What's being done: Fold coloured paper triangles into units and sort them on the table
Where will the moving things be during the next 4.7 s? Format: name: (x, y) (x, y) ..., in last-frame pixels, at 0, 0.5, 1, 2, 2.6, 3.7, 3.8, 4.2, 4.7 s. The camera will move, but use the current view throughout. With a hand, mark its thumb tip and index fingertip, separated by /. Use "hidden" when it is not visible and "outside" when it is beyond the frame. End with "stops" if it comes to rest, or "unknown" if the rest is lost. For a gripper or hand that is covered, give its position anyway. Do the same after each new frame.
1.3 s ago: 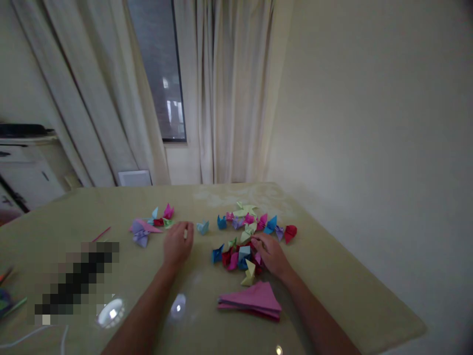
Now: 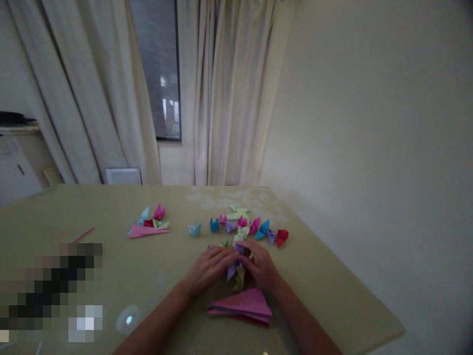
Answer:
lavender origami flower: (236, 260) (233, 252) (256, 229) (250, 227) stops
flat pink folded paper triangle: (145, 231) (145, 231) (147, 229) (183, 232) (237, 266) (251, 307) stops
light green origami piece: (161, 224) (161, 224) (161, 224) (161, 224) (161, 224) (161, 224) (161, 224) (171, 223) (191, 230)
left hand: (225, 264)/(238, 256) (224, 260)/(234, 250) (156, 236)/(154, 231) (186, 228)/(184, 231) (228, 260)/(238, 253) (230, 271)/(228, 273) (208, 244)/(207, 248) (173, 226)/(172, 221) (186, 227)/(192, 218)
right hand: (238, 256)/(236, 244) (236, 256)/(235, 254) (260, 231)/(259, 232) (260, 231)/(259, 227) (247, 242)/(247, 250) (257, 234)/(254, 239) (259, 233)/(255, 238) (258, 234)/(255, 239) (252, 237)/(250, 243)

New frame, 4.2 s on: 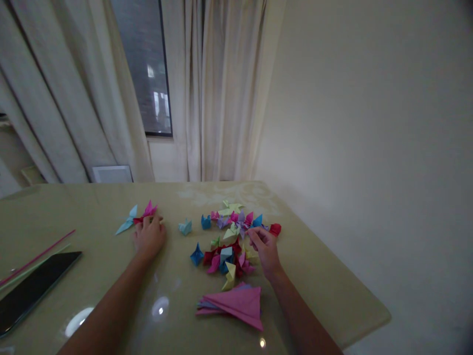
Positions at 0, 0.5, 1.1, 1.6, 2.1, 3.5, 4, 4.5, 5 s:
light green origami piece: (160, 221) (181, 228) (214, 241) (252, 229) hidden hidden hidden hidden hidden
light blue origami piece: (129, 220) (129, 220) (129, 220) (130, 216) (142, 217) (280, 213) (278, 213) (267, 220) (267, 220)
red origami piece: (139, 220) (139, 220) (139, 220) (139, 220) (139, 220) (170, 230) (168, 222) (211, 241) (231, 239)
left hand: (162, 224)/(162, 219) (175, 225)/(181, 216) (205, 245)/(210, 234) (142, 228)/(133, 220) (142, 225)/(144, 222) (168, 231)/(165, 231) (169, 225)/(167, 223) (207, 242)/(209, 234) (205, 241)/(209, 233)
right hand: (249, 229)/(247, 235) (243, 233)/(242, 239) (239, 239)/(238, 235) (252, 233)/(255, 237) (250, 231)/(255, 241) (281, 218)/(281, 219) (282, 219)/(281, 220) (240, 236)/(238, 227) (237, 240)/(234, 237)

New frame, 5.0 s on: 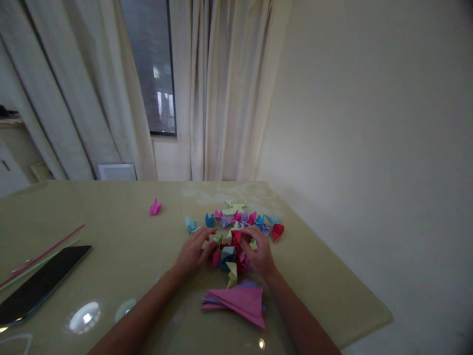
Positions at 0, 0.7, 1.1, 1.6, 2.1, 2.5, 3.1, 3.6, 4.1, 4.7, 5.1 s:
magenta origami piece: (155, 208) (164, 208) (169, 208) (187, 214) (230, 250) (230, 248) (229, 251) (208, 222) (212, 231) stops
right hand: (241, 238)/(238, 235) (252, 237)/(245, 227) (250, 238)/(242, 232) (241, 239)/(237, 237) (236, 249)/(229, 247) (236, 249)/(229, 246) (233, 251)/(230, 251) (239, 243)/(235, 240) (242, 238)/(239, 237) (254, 226)/(255, 236) (249, 229)/(248, 234)

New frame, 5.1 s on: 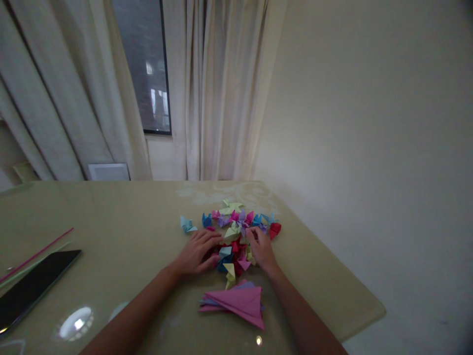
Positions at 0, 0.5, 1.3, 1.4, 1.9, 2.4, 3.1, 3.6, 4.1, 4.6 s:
left hand: (219, 256)/(224, 241) (224, 270)/(230, 244) (224, 278)/(229, 240) (224, 274)/(229, 239) (225, 277)/(229, 236) (225, 279)/(228, 234) (225, 278)/(227, 234) (224, 278)/(227, 233) (224, 275)/(226, 233) (224, 273)/(226, 233)
right hand: (247, 228)/(246, 234) (239, 234)/(234, 236) (234, 276)/(231, 235) (234, 283)/(230, 235) (224, 283)/(225, 236) (216, 274)/(220, 236) (215, 281)/(218, 236) (220, 288)/(220, 234) (221, 280)/(220, 236) (220, 277)/(220, 237)

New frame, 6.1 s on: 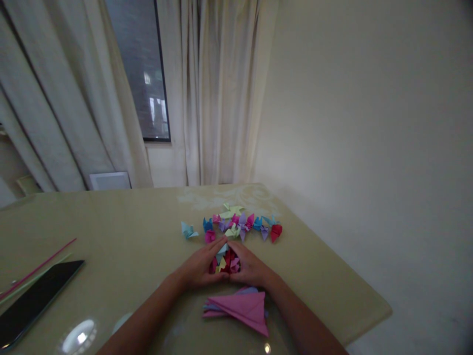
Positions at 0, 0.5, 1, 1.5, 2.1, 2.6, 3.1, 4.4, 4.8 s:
heap of multicoloured origami units: (225, 260) (225, 261) (225, 253) (225, 243) (228, 253) (226, 261) stops
right hand: (224, 281)/(222, 244) (224, 282)/(221, 244) (225, 268)/(224, 241) (232, 248)/(236, 233) (226, 261)/(228, 237) (223, 292)/(221, 241) (220, 285)/(221, 241) stops

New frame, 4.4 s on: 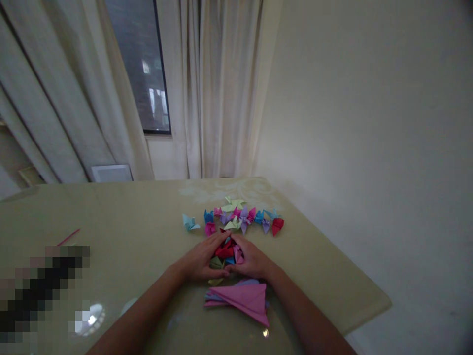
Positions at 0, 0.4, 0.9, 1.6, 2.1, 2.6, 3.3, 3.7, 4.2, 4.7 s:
left hand: (226, 277)/(230, 232) (226, 278)/(230, 233) (226, 277)/(229, 230) (226, 280)/(228, 230) (226, 281)/(229, 230) (224, 284)/(228, 230) (224, 267)/(228, 230) (225, 275)/(228, 230) (225, 282)/(228, 230) (225, 279)/(227, 230)
right hand: (224, 274)/(223, 233) (225, 274)/(224, 234) (227, 277)/(225, 232) (227, 279)/(226, 232) (228, 283)/(226, 232) (228, 285)/(227, 231) (230, 272)/(228, 231) (228, 279)/(227, 231) stops

